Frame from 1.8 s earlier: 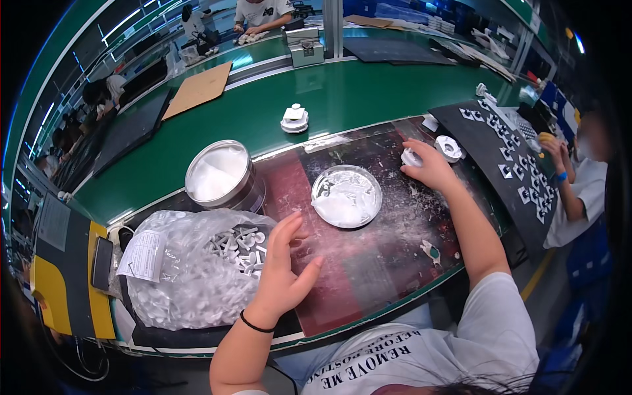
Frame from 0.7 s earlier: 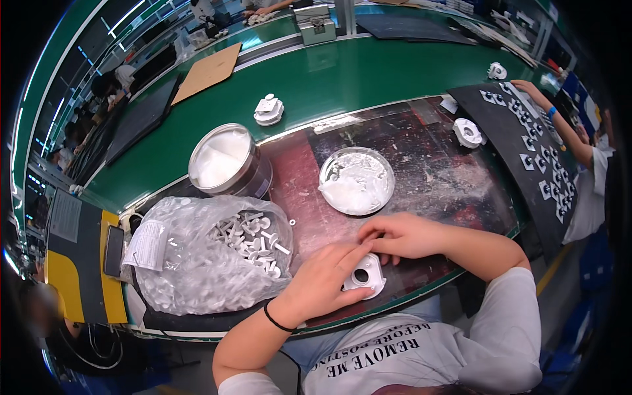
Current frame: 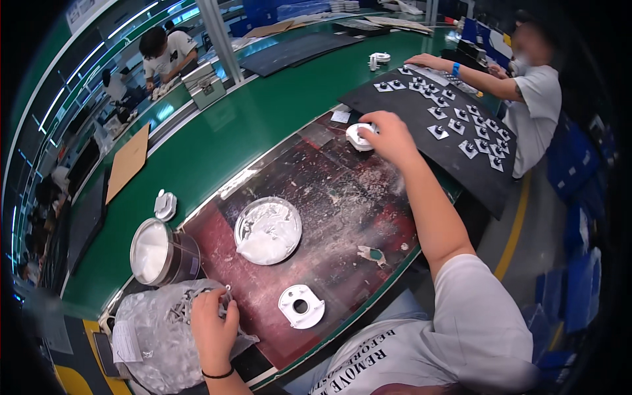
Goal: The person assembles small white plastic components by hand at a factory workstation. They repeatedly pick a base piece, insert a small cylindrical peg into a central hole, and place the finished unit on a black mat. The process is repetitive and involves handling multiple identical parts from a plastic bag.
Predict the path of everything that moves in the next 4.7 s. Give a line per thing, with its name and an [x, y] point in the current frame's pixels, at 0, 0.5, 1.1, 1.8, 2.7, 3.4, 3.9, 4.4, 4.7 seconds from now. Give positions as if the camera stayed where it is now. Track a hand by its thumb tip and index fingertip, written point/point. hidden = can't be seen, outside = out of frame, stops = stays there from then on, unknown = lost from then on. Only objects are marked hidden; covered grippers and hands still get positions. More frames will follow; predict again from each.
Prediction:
square metal plate with black knob: [437, 131] [435, 133] [433, 134] [426, 140] [298, 288] [288, 314] [297, 311] stops
left hand: [232, 305]/[224, 293] [233, 306]/[223, 293] [239, 305]/[227, 291] [239, 305]/[227, 292] [269, 314]/[269, 304] [282, 314]/[287, 308] [316, 326]/[278, 278] [316, 324]/[267, 276] [316, 326]/[267, 276]
right hand: [363, 132]/[366, 123] [407, 142]/[411, 129] [397, 166]/[401, 136] [416, 149]/[434, 141] [321, 297]/[295, 265] [302, 323]/[268, 297] [323, 318]/[307, 314] [323, 314]/[310, 315] [324, 314]/[312, 315]

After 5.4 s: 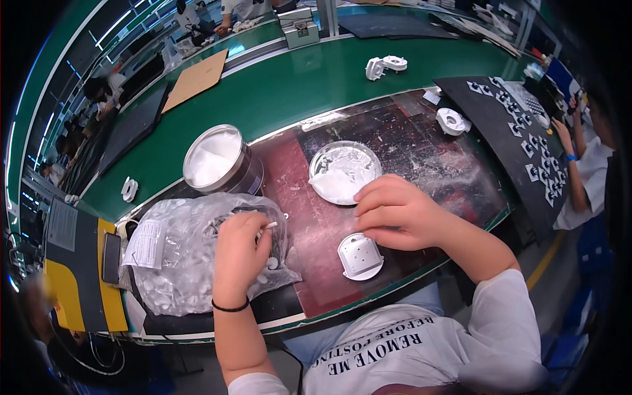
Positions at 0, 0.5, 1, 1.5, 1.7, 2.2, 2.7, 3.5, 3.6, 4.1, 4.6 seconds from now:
white round plastic base: [360, 259] [360, 259] [360, 259] [360, 259] [360, 259] [360, 259] [360, 257] [358, 255] [358, 255] [354, 254] [315, 238]
white round plastic base: [394, 63] [394, 63] [394, 63] [394, 63] [394, 63] [394, 63] [394, 63] [394, 63] [394, 63] [281, 86] [316, 95]
white round plastic base: [374, 69] [374, 69] [374, 69] [374, 69] [374, 69] [374, 69] [374, 69] [374, 69] [374, 69] [374, 69] [236, 106]
square metal plate with black knob: [360, 256] [360, 256] [360, 256] [360, 256] [360, 256] [360, 256] [361, 256] [359, 254] [359, 253] [354, 252] [315, 235]
white plastic peg with round head: [270, 225] [332, 242] [361, 175] [371, 169] [372, 169] [373, 171] [355, 230] [352, 234] [351, 236] [340, 231] [288, 214]
left hand: [271, 231]/[269, 222] [336, 259]/[323, 254] [330, 253]/[321, 223] [329, 254]/[327, 228] [330, 254]/[328, 229] [333, 257]/[330, 230] [358, 284]/[334, 206] unknown
right hand: [367, 238]/[361, 229] [352, 250]/[338, 240] [376, 192]/[367, 183] [390, 179]/[383, 172] [391, 180]/[383, 173] [385, 186]/[377, 185] [364, 241]/[355, 234] [372, 241]/[358, 234] [383, 232]/[367, 226] [298, 113]/[296, 89] [256, 117]/[263, 100]

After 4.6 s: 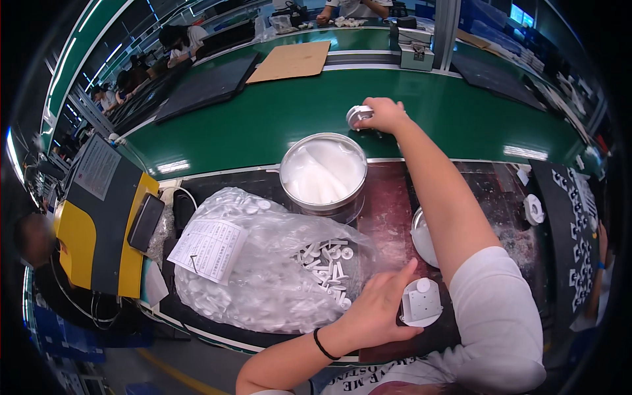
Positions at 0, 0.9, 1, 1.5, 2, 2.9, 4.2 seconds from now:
white round plastic base: [421, 304] [425, 301] [423, 299] [418, 288] [427, 137] [286, 187] [286, 187]
white round plastic base: [447, 144] [510, 212] [513, 224] [513, 224] [513, 224] [515, 227] [432, 319]
white round plastic base: [358, 117] [507, 200] [518, 209] stops
square metal plate with black knob: [423, 302] [427, 299] [424, 298] [419, 290] [428, 127] [288, 185] [288, 185]
white plastic peg with round head: [424, 286] [409, 269] [407, 267] [407, 261] [429, 120] [287, 172] [287, 172]
left hand: [415, 327]/[410, 255] [412, 318]/[397, 245] [411, 317]/[395, 246] [408, 304]/[384, 242] [410, 301]/[405, 252] [400, 295]/[405, 249] [403, 332]/[423, 281]
right hand: [358, 129]/[367, 112] [500, 228]/[503, 203] [467, 260]/[462, 239] [434, 267]/[421, 253] [432, 128]/[431, 131] [488, 227]/[499, 208] [491, 275]/[490, 264]

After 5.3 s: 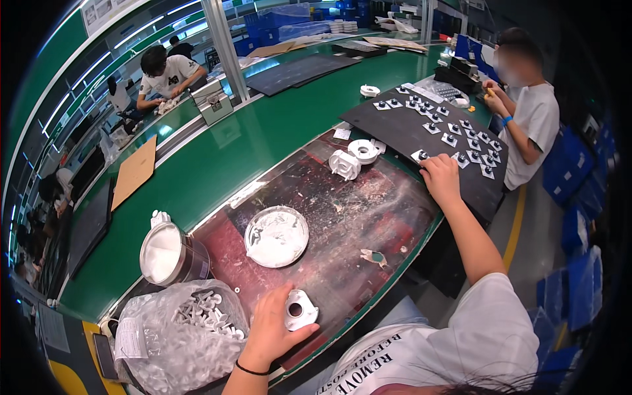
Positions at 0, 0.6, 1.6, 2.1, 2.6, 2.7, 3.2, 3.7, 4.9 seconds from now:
square metal plate with black knob: [421, 157] [421, 158] [292, 310] [289, 310] [292, 307] [293, 307] [294, 308] stops
left hand: [315, 326]/[289, 285] [317, 330]/[284, 281] [317, 326]/[266, 272] [316, 324]/[264, 271] [318, 324]/[265, 272] [318, 324]/[266, 272] stops
right hand: [423, 172]/[423, 164] [422, 169]/[425, 165] [289, 300]/[284, 296] [298, 304]/[288, 292] [312, 317]/[301, 305] [313, 318]/[301, 306] [315, 319]/[301, 308] [316, 320]/[301, 305] [332, 319]/[312, 302]

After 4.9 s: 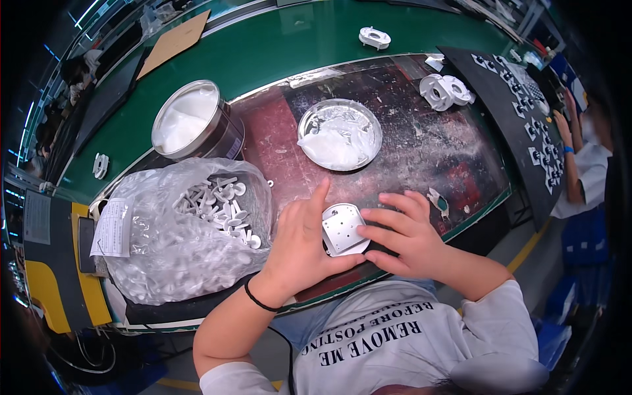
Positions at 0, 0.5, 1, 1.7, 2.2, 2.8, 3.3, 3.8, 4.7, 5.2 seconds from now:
white round plastic base: [374, 39] [374, 39] [374, 39] [369, 54] [396, 72] stops
white plastic peg with round head: hidden hidden hidden [267, 191] [328, 226] [384, 106] [380, 105] [382, 109] [343, 200] [345, 212]
left hand: [356, 257]/[326, 176] [252, 212]/[242, 195] [247, 207]/[242, 195] [275, 206]/[265, 172] [331, 242]/[307, 192] [322, 245]/[323, 219] [316, 241]/[328, 220] [316, 242]/[327, 224] [342, 267]/[314, 179] [344, 265]/[318, 176]
right hand: [371, 257]/[361, 228] [396, 235]/[395, 204] [384, 162]/[375, 146] [369, 68]/[375, 57] [350, 229]/[338, 217] [384, 135]/[382, 127] [385, 135]/[382, 130] [388, 137]/[385, 135] [351, 212]/[339, 202] [351, 219]/[339, 211]

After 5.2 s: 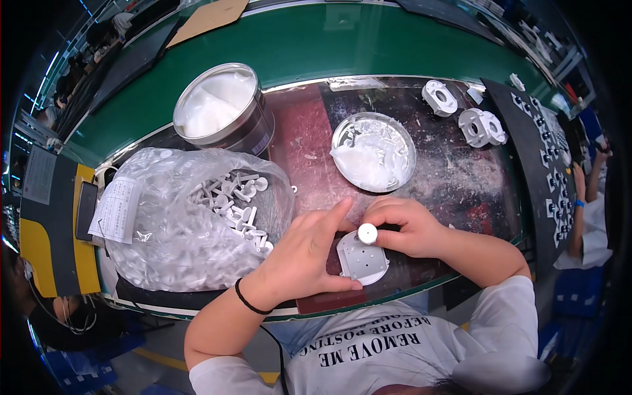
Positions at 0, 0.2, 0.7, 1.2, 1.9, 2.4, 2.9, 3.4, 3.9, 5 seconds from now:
white round plastic base: [362, 260] [363, 259] [363, 258] [356, 250] [340, 51] [310, 50] stops
white round plastic base: [439, 98] [439, 98] [439, 98] [439, 98] [439, 98] [439, 98] [381, 243] [368, 250] [358, 247] [358, 247]
square metal plate with black knob: [363, 258] [364, 257] [366, 256] [370, 247] [343, 40] [309, 41] stops
square metal plate with black knob: [552, 211] [552, 211] [552, 211] [552, 211] [552, 211] [552, 211] [552, 211] [552, 211] [552, 211] [533, 203]
white plastic peg with round head: [367, 234] [364, 238] [363, 236] [371, 220] [341, 31] [321, 30] stops
left hand: [354, 285]/[349, 194] [354, 286]/[350, 194] [356, 287]/[352, 199] [366, 283]/[329, 187] [355, 256]/[329, 184] [351, 252]/[328, 181] [366, 271]/[361, 198] [359, 278]/[365, 214] [321, 241]/[323, 208] [324, 242]/[326, 218]
right hand: [370, 241]/[360, 231] [369, 242]/[360, 231] [395, 243]/[380, 231] [381, 224]/[362, 211] [368, 53]/[369, 58] [428, 111]/[440, 89] [396, 217]/[364, 204] [406, 235]/[397, 218] [518, 211]/[521, 203] [521, 219]/[531, 214]

